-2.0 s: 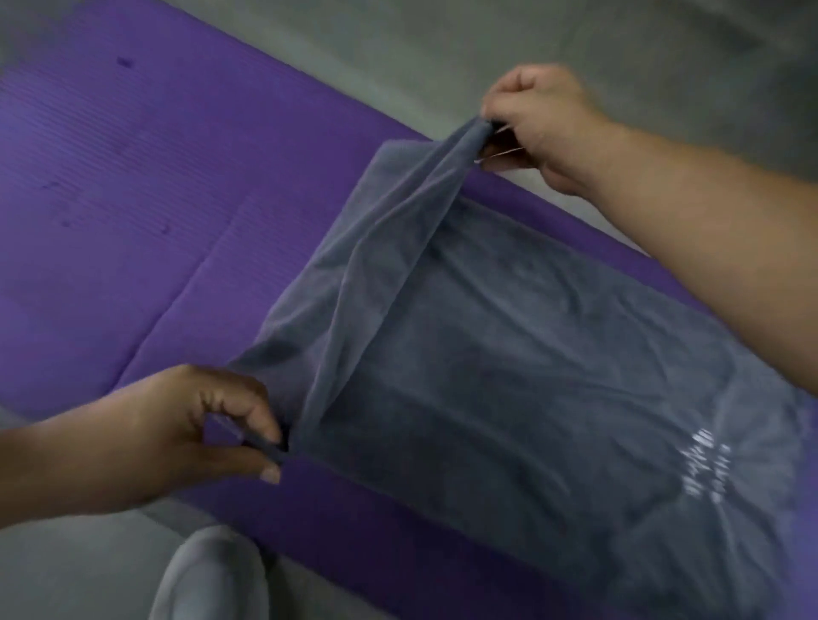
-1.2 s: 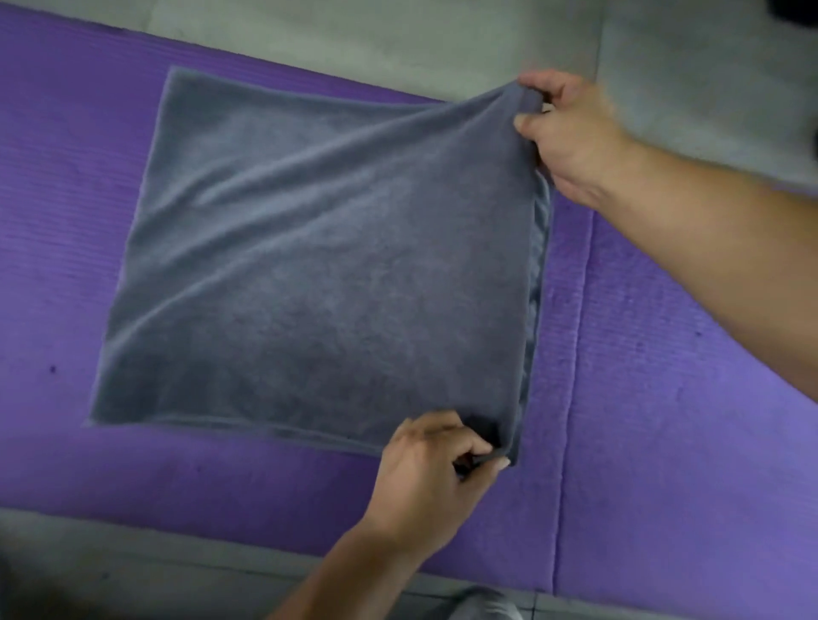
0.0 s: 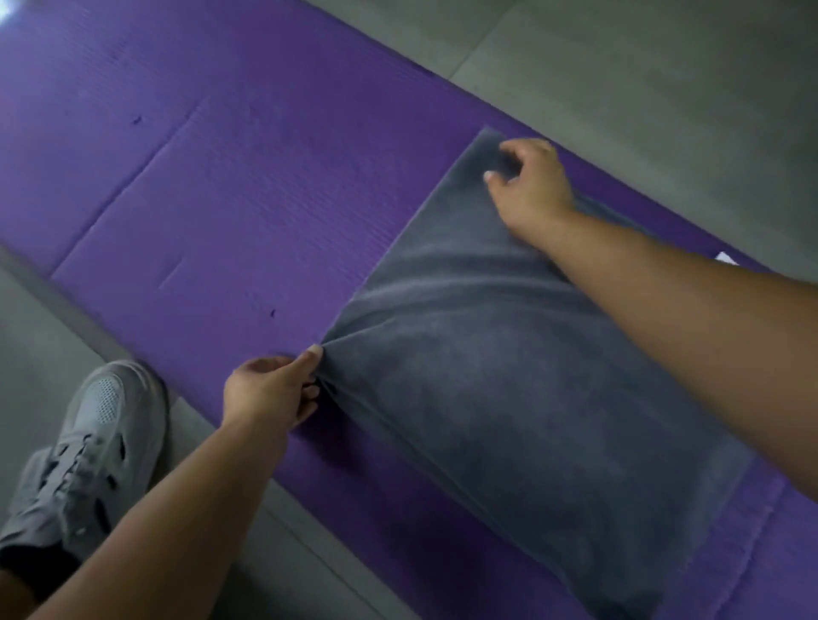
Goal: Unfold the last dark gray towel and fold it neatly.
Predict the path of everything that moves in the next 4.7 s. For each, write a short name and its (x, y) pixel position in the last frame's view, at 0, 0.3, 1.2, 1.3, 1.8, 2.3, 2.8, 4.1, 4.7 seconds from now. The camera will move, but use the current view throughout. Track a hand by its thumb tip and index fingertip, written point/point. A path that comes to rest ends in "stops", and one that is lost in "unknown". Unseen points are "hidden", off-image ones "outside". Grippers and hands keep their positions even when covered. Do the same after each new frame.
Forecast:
dark gray towel with white logo: (530, 377) (524, 352) (471, 328) (462, 323) (414, 291) (482, 329) (515, 357) (502, 363) (416, 315)
left hand: (319, 348)/(309, 365) (307, 359)/(309, 375) (253, 364)/(270, 348) (238, 361)/(263, 352) (187, 297)/(189, 290) (352, 464)/(356, 454) (483, 574)/(492, 566) (361, 418)/(341, 421) (261, 373)/(250, 378)
right hand: (486, 174)/(498, 151) (476, 137)/(488, 142) (453, 104)/(459, 110) (441, 100)/(448, 106) (377, 52)/(399, 66) (594, 95)/(610, 90) (692, 280)/(692, 265) (533, 176)/(544, 163) (470, 145)/(453, 133)

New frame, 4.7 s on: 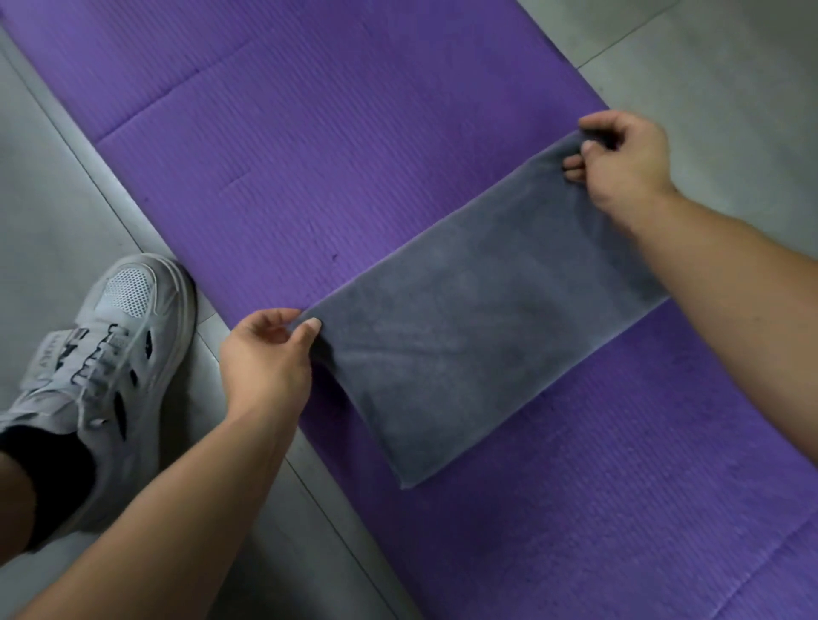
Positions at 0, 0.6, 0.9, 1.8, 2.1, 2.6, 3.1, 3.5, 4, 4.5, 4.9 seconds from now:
dark gray towel with white logo: (486, 304) (471, 287) (470, 288) (470, 292) (450, 246) (491, 268) (493, 270) (490, 272) (495, 276) (499, 286) (536, 292)
left hand: (314, 315)/(302, 317) (441, 444)/(416, 376) (431, 490)/(407, 418) (343, 277)/(330, 279) (326, 241)/(324, 247) (438, 400)/(426, 391) (458, 352)/(438, 298) (448, 362)/(432, 301) (447, 309)/(432, 278) (503, 250)/(489, 253) (584, 229)/(564, 229)
right hand: (592, 148)/(578, 129) (490, 318)/(496, 253) (492, 308)/(500, 245) (499, 157)/(507, 147) (518, 99)/(521, 96) (592, 239)/(590, 226) (535, 238)/(547, 208) (525, 212)/(549, 167) (557, 212)/(591, 180) (541, 298)/(567, 281) (617, 279)/(572, 268)

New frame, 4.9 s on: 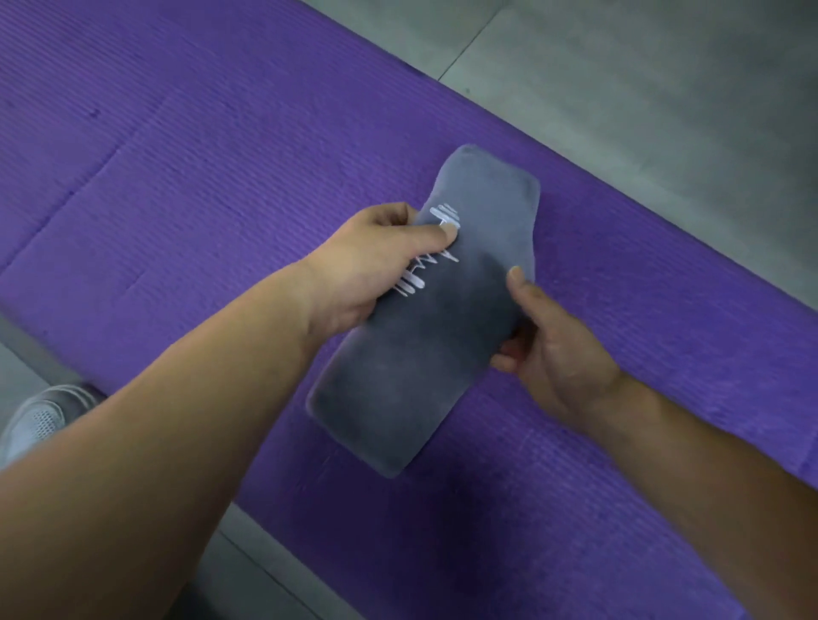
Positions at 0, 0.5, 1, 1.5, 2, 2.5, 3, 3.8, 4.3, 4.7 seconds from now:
dark gray towel with white logo: (441, 307) (513, 255) (515, 265) (518, 345) (510, 318) (509, 328) (508, 332) (513, 326) (592, 269) (585, 216)
left hand: (457, 233)/(443, 237) (492, 155)/(469, 172) (503, 270)/(485, 196) (563, 215)/(517, 207) (474, 300)/(446, 316) (473, 312)/(443, 297) (497, 327)/(483, 249) (531, 264)/(516, 242) (585, 233)/(598, 154) (556, 190)/(574, 113)
right hand: (509, 271)/(475, 270) (595, 217)/(620, 164) (553, 288)/(578, 210) (610, 259)/(596, 258) (548, 294)/(597, 286) (528, 322)/(577, 249) (519, 314)/(523, 266) (576, 287)/(583, 266) (663, 261)/(696, 181) (613, 238)/(654, 161)

